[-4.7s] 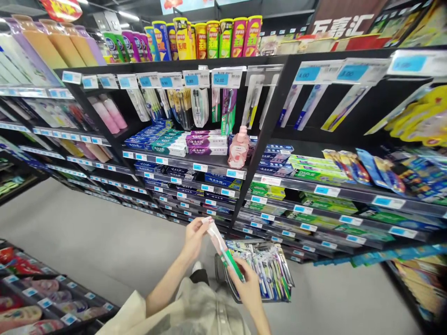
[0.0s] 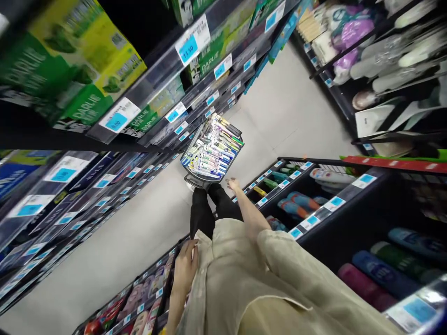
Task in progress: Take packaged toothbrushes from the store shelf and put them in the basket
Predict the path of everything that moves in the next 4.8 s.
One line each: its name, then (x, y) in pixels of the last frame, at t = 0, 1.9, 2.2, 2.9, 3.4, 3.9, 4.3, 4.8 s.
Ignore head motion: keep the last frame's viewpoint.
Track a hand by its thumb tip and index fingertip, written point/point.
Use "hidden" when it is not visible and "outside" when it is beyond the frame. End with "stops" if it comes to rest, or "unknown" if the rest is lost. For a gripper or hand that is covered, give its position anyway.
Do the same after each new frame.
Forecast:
white, pink and blue toothbrush pack: hidden (220, 180) (218, 181) (183, 220) (151, 258) (93, 313) outside outside
left hand: (195, 246)/(200, 240) (198, 235)/(200, 236) (196, 235)/(197, 235) (190, 224)/(190, 215) (158, 264)/(160, 247) (111, 318)/(108, 298) outside outside
right hand: (226, 177)/(228, 177) (224, 174)/(228, 175) (225, 181)/(227, 182) (202, 226)/(202, 214) (177, 264)/(179, 244) outside/(124, 314) outside outside

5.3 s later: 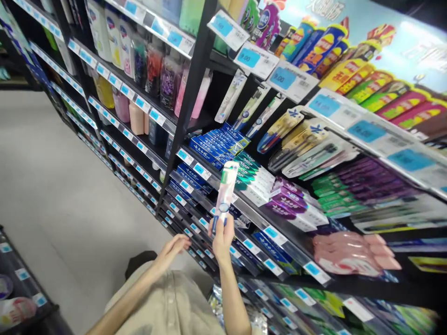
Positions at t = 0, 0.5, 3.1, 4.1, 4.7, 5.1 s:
white, pink and blue toothbrush pack: (225, 197) (262, 139) (267, 122) stops
left hand: (185, 240)/(189, 242) (164, 224)/(168, 232) (204, 276)/(198, 275) outside (249, 311)/(247, 310) (231, 309)/(230, 302)
right hand: (219, 218)/(215, 218) (248, 160)/(247, 161) outside outside outside outside

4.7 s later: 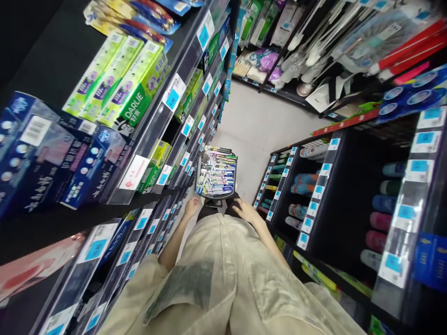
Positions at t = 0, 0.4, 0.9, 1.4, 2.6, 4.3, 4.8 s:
lime and blue toothbrush pack: hidden hidden (203, 178) (204, 178) (201, 180) (218, 282) outside
left hand: (200, 200)/(200, 200) (204, 203)/(201, 201) (206, 191)/(198, 185) (206, 187)/(199, 185) (202, 193)/(200, 191) (233, 300)/(230, 290) outside
right hand: (234, 205)/(232, 200) (247, 198)/(245, 197) (258, 209)/(259, 212) (255, 211)/(256, 213) (253, 213)/(254, 215) (219, 293)/(219, 277) outside

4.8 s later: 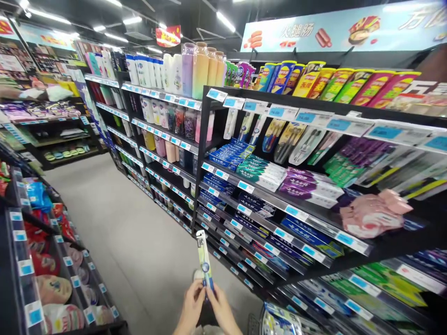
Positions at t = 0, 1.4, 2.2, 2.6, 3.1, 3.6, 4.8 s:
lime and blue toothbrush pack: (205, 262) (207, 182) (220, 165) (237, 148) (244, 129) (242, 126) (248, 120)
left hand: (207, 285)/(209, 287) (200, 195)/(201, 198) (198, 194)/(203, 196) (198, 196)/(201, 200) (194, 193)/(198, 198) (192, 197)/(196, 202) (177, 208)/(180, 212)
right hand: (207, 283)/(202, 286) (202, 194)/(199, 202) (213, 175)/(214, 179) (227, 159)/(229, 163) (231, 141)/(234, 147) (232, 136)/(233, 143) (215, 153)/(219, 156)

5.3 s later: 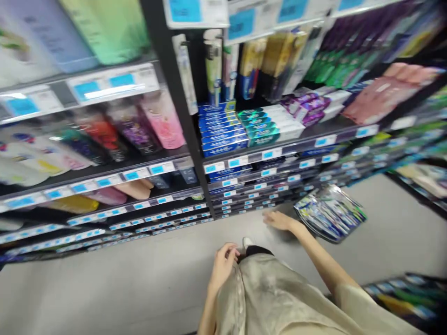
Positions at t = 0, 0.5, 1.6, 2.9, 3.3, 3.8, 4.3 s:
white and blue toothbrush pack: hidden hidden hidden hidden (313, 211) (320, 215) (349, 219)
left hand: (234, 249)/(238, 248) (272, 243)/(268, 243) (397, 244)/(399, 248) (330, 219)/(326, 219) (313, 215)/(310, 216) (321, 216)/(316, 217) (336, 206)/(330, 205)
right hand: (263, 222)/(262, 218) (293, 233)/(289, 227) (394, 270)/(386, 267) unknown

